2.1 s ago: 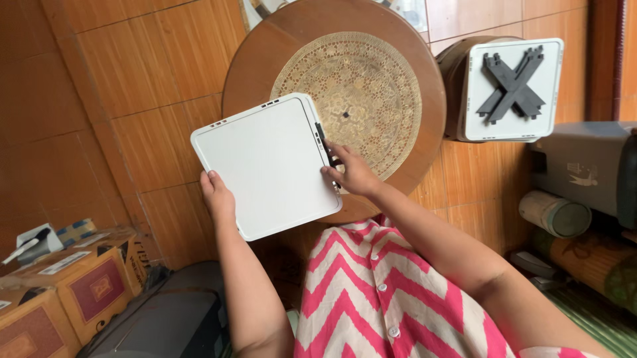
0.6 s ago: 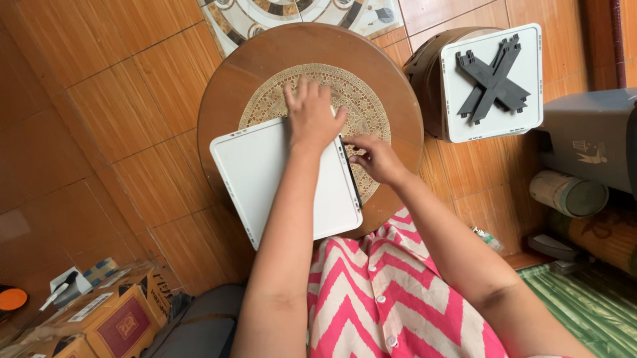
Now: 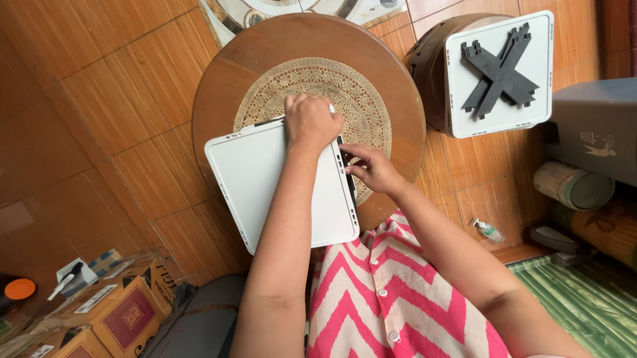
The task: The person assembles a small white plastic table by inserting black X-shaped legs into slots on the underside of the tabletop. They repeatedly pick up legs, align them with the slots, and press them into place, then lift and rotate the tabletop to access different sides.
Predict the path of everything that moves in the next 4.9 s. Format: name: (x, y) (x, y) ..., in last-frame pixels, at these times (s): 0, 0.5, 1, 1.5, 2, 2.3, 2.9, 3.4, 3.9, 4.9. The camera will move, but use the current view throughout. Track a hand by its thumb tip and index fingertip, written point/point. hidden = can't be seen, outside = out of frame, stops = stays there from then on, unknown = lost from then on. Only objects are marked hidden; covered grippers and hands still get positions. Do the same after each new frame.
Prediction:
white square plastic tabletop: (283, 183) (281, 180) (281, 182) (281, 184) (282, 183) (282, 185) (283, 189) (279, 182) (292, 181) (311, 133)
left hand: (331, 113)/(326, 111) (336, 114)/(327, 113) (334, 112)/(326, 111) (344, 107)/(329, 92) (338, 239)/(321, 209) (336, 241)/(315, 209) (281, 166)/(255, 141) (276, 160)/(252, 137) (240, 181)/(240, 181) (241, 188)/(258, 174)
right hand: (347, 170)/(340, 146) (347, 172)/(342, 148) (346, 174)/(341, 151) (346, 179)/(340, 153) (361, 218)/(358, 198) (353, 215)/(355, 200) (311, 169)/(302, 134) (312, 154)/(304, 131) (344, 127)/(337, 122) (386, 87)/(378, 85)

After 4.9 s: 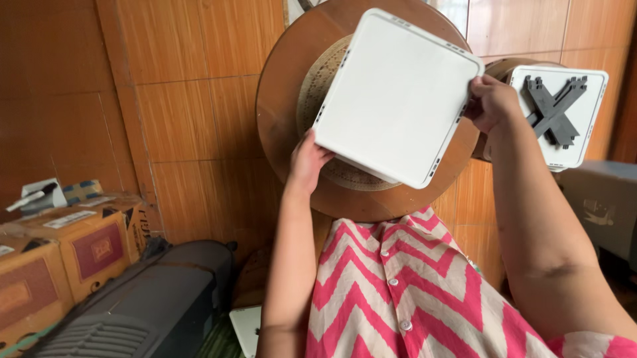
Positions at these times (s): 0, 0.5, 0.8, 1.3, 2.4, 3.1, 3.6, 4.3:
white square plastic tabletop: (396, 97) (379, 102) (364, 100) (355, 113) (361, 104) (361, 101) (357, 104) (354, 106)
left hand: (310, 130)/(325, 126) (319, 158)/(300, 147) (330, 167)/(299, 145) (347, 163)/(322, 135) (393, 179)/(397, 163) (391, 178)/(399, 160) (399, 179)/(403, 153) (399, 181)/(403, 154)
right hand: (476, 78)/(466, 76) (432, 150)/(431, 141) (385, 169)/(389, 163) (386, 186)/(382, 180) (399, 167)/(405, 148) (401, 166)/(407, 149) (398, 163)/(388, 164) (393, 164)/(383, 163)

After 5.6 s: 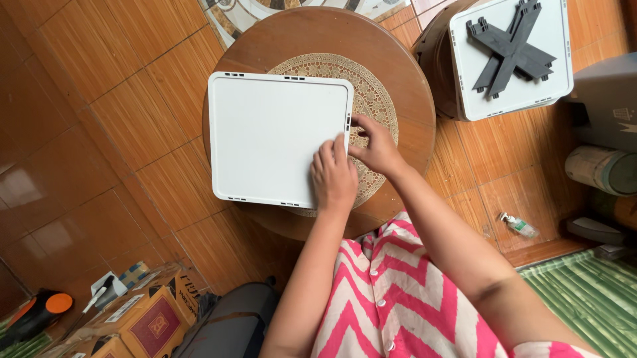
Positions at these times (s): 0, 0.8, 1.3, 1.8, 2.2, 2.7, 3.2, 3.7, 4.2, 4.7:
white square plastic tabletop: (280, 140) (276, 143) (276, 144) (283, 145) (267, 140) (279, 132) (275, 129) (279, 138) (282, 134) (298, 143)
left hand: (350, 161)/(340, 137) (345, 161)/(338, 128) (345, 160)/(338, 129) (342, 199)/(337, 176) (311, 202)/(308, 183) (304, 191)/(299, 173) (234, 174)/(230, 162) (236, 181)/(228, 166) (257, 194)/(246, 187) (280, 196)/(271, 190)
right hand: (346, 146)/(349, 119) (342, 138)/(343, 114) (357, 142)/(350, 115) (346, 176)/(337, 178) (322, 175)/(316, 180) (350, 155)/(342, 157) (333, 137)/(340, 114) (343, 153)/(346, 134) (351, 137)/(352, 120) (358, 139)/(361, 123)

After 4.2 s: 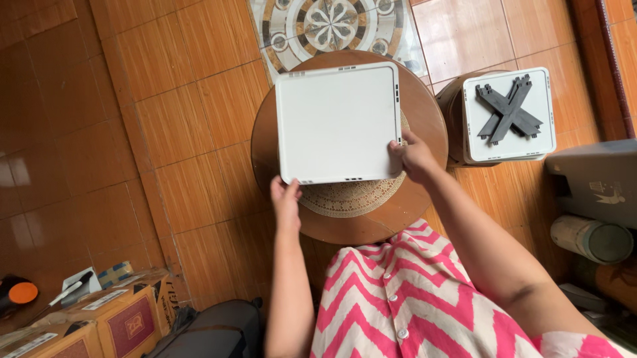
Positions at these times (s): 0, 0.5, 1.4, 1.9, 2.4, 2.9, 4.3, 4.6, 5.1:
white square plastic tabletop: (339, 123) (345, 139) (373, 126) (373, 126) (373, 126) (373, 126) (354, 134) stops
black X-shaped plastic leg: (509, 109) (509, 109) (509, 109) (496, 120) (504, 116) (472, 125) (446, 125) (431, 127) (432, 124)
left hand: (295, 180)/(283, 175) (311, 191)/(301, 187) (473, 180)/(478, 173) (527, 157)/(527, 150) (517, 152)/(516, 144) (466, 144)/(469, 133) (401, 177)/(395, 145) (401, 176)/(396, 142) (404, 173)/(399, 140)
right hand: (393, 141)/(393, 130) (393, 150)/(397, 138) (494, 158)/(491, 159) (533, 131)/(535, 120) (538, 125)/(544, 115) (504, 151)/(514, 131) (431, 132)/(437, 132) (423, 134)/(425, 131) (417, 140)/(429, 128)

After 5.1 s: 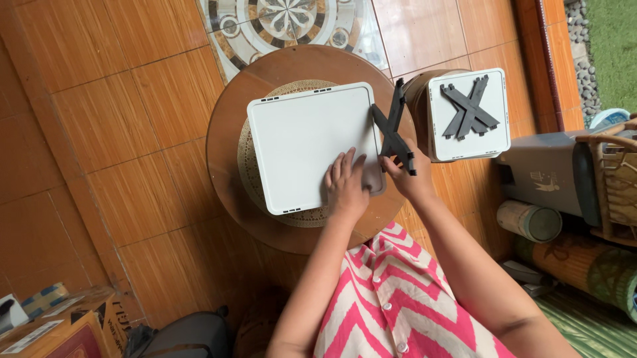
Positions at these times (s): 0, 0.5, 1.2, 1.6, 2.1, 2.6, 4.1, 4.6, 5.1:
black X-shaped plastic leg: (391, 134) (402, 126) (411, 116) (414, 122) (426, 104) (413, 128) (405, 140) (405, 135) (402, 133)
left hand: (368, 189)/(362, 155) (380, 186)/(368, 139) (380, 155)/(375, 149) (398, 174)/(396, 152) (365, 168)/(357, 134) (372, 176)/(363, 142) (377, 191)/(372, 156) (368, 170)/(372, 150) (371, 159)/(366, 123)
right hand: (381, 157)/(393, 144) (388, 135)/(392, 136) (400, 134)/(408, 116) (405, 141)/(398, 144) (410, 141)/(403, 131) (396, 163)/(393, 152) (386, 171)/(391, 149) (406, 133)/(398, 111) (390, 134)/(388, 111)

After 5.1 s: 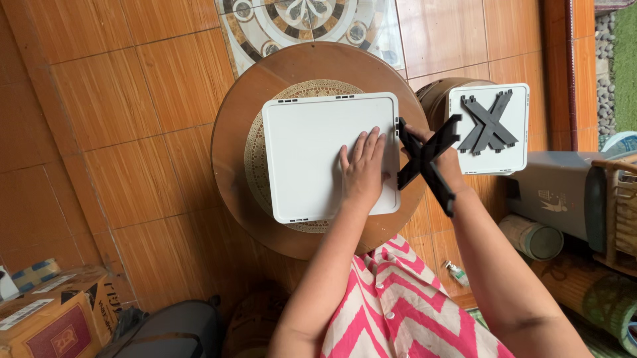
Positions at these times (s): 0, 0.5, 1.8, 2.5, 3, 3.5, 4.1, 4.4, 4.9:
white square plastic tabletop: (331, 157) (330, 154) (329, 165) (334, 166) (325, 181) (342, 180) (350, 179) stops
black X-shaped plastic leg: (422, 157) (411, 145) (410, 166) (409, 146) (326, 111) (337, 113) stops
left hand: (383, 174)/(381, 137) (382, 169)/(381, 137) (323, 227)/(302, 227) (278, 197)/(266, 188) (341, 231)/(320, 227) (363, 227)/(361, 223) (455, 216)/(452, 213) (469, 190)/(468, 187) (461, 186)/(456, 182)
right hand: (406, 151)/(407, 127) (403, 148)/(402, 123) (383, 190)/(386, 176) (390, 192)/(391, 180) (376, 119)/(371, 109) (389, 166)/(398, 153) (473, 198)/(471, 194) (472, 167)/(475, 169) (469, 153)/(490, 147)

